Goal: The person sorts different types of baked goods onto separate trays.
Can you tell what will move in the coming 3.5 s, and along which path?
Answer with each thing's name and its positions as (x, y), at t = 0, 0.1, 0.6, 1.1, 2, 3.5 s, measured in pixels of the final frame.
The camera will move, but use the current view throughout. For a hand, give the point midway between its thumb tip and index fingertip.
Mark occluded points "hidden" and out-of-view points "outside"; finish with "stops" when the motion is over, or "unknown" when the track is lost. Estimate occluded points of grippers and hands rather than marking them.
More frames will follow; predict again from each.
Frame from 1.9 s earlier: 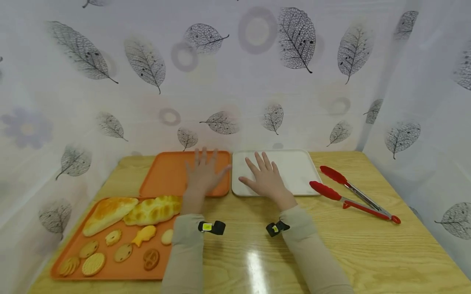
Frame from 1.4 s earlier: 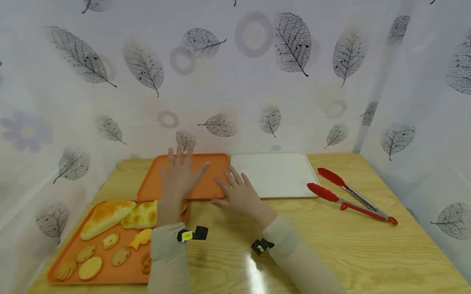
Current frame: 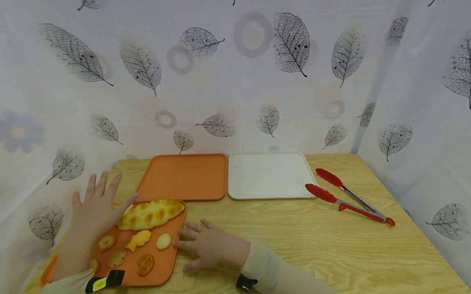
orange plastic tray: (116, 243) (116, 244) (128, 244) (149, 252) (199, 250) (233, 249)
long ridged bread: (151, 215) (151, 215) (161, 215) (180, 222) (220, 220) (250, 219)
triangular bread: (102, 215) (102, 215) (115, 218) (128, 227) (172, 224) (201, 223)
fish-shaped cookie: (140, 239) (140, 239) (150, 241) (171, 248) (214, 246) (249, 245)
left hand: (127, 183) (122, 187) (95, 209) (96, 232) (145, 244) (177, 248)
right hand: (176, 258) (176, 258) (189, 259) (214, 265) (258, 259) (298, 249)

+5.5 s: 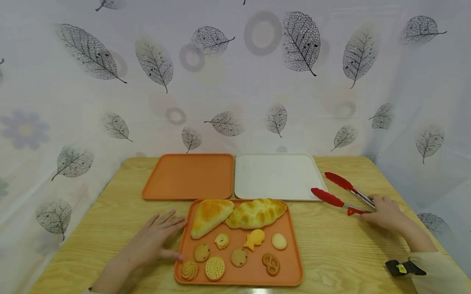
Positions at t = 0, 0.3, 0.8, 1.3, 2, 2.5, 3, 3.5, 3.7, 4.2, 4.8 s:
red and steel tongs: (358, 203) (360, 199) (363, 192) (344, 194) (319, 207) (310, 206) (306, 204) (308, 199) (310, 197) (310, 189) (313, 180)
long ridged bread: (256, 214) (256, 214) (256, 214) (256, 214) (256, 214) (256, 214) (256, 210) (259, 206) (260, 203) (260, 195) (262, 185)
right hand: (366, 207) (369, 203) (368, 196) (351, 199) (327, 209) (317, 208) (315, 204) (318, 200) (320, 198) (320, 190) (323, 182)

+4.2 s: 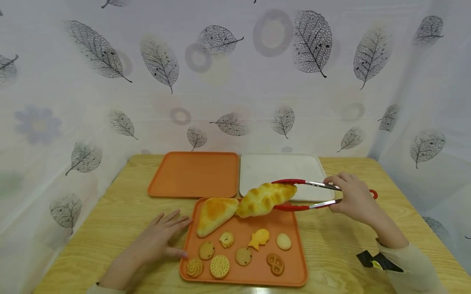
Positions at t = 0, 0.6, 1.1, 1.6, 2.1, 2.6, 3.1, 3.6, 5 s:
red and steel tongs: (318, 195) (322, 186) (308, 177) (290, 166) (266, 157) (246, 156) (230, 155) (220, 157) (255, 170)
long ridged bread: (266, 199) (267, 189) (257, 180) (242, 168) (224, 159) (208, 161) (196, 161) (186, 164) (186, 169)
right hand: (328, 196) (331, 188) (317, 179) (298, 168) (274, 157) (252, 156) (235, 156) (225, 157) (261, 169)

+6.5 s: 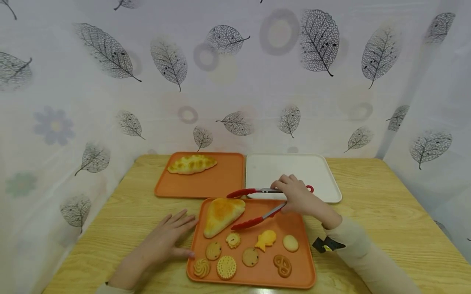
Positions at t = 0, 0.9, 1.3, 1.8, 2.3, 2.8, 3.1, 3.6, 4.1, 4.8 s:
red and steel tongs: (269, 203) (269, 198) (268, 201) (274, 191) (277, 178) (264, 172) (258, 172) (255, 173) (257, 174) (274, 182)
triangular bread: (222, 214) (227, 212) (225, 214) (229, 202) (229, 183) (222, 178) stops
right hand: (277, 201) (278, 197) (277, 198) (283, 190) (284, 178) (272, 173) (265, 172) (261, 173) (263, 174) (281, 183)

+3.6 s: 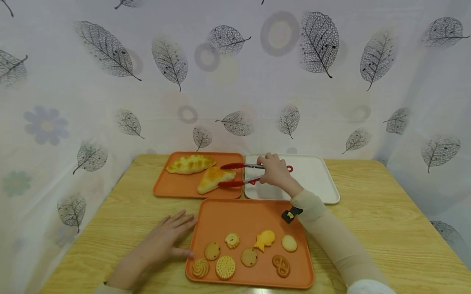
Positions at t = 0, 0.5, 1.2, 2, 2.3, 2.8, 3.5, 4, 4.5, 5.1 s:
red and steel tongs: (253, 174) (255, 175) (271, 183) (297, 209) (306, 216) (308, 221) (303, 215) (304, 215) (306, 208) (307, 202)
fish-shaped cookie: (265, 239) (265, 239) (265, 239) (265, 239) (265, 239) (265, 239) (266, 227) (266, 226) (266, 217) (266, 207)
right hand: (259, 174) (261, 175) (279, 184) (303, 210) (313, 216) (315, 220) (312, 214) (314, 213) (315, 208) (315, 203)

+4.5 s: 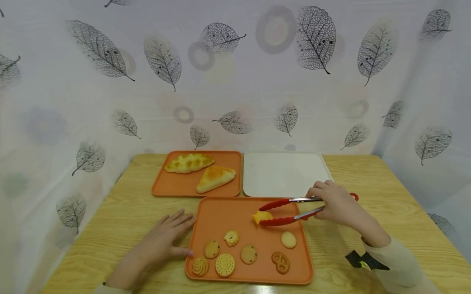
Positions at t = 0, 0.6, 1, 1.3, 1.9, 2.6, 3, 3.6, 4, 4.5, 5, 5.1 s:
red and steel tongs: (302, 208) (304, 203) (303, 205) (303, 205) (310, 194) (331, 176) (338, 174) (340, 172) (341, 172) (344, 170) (340, 170) (339, 171)
fish-shaped cookie: (263, 217) (264, 206) (262, 209) (262, 209) (269, 194) (292, 164) (301, 159) (306, 159) stops
right hand: (312, 209) (312, 203) (311, 205) (312, 206) (318, 197) (337, 180) (343, 177) (346, 176) (348, 178) (348, 173) (345, 175) (345, 176)

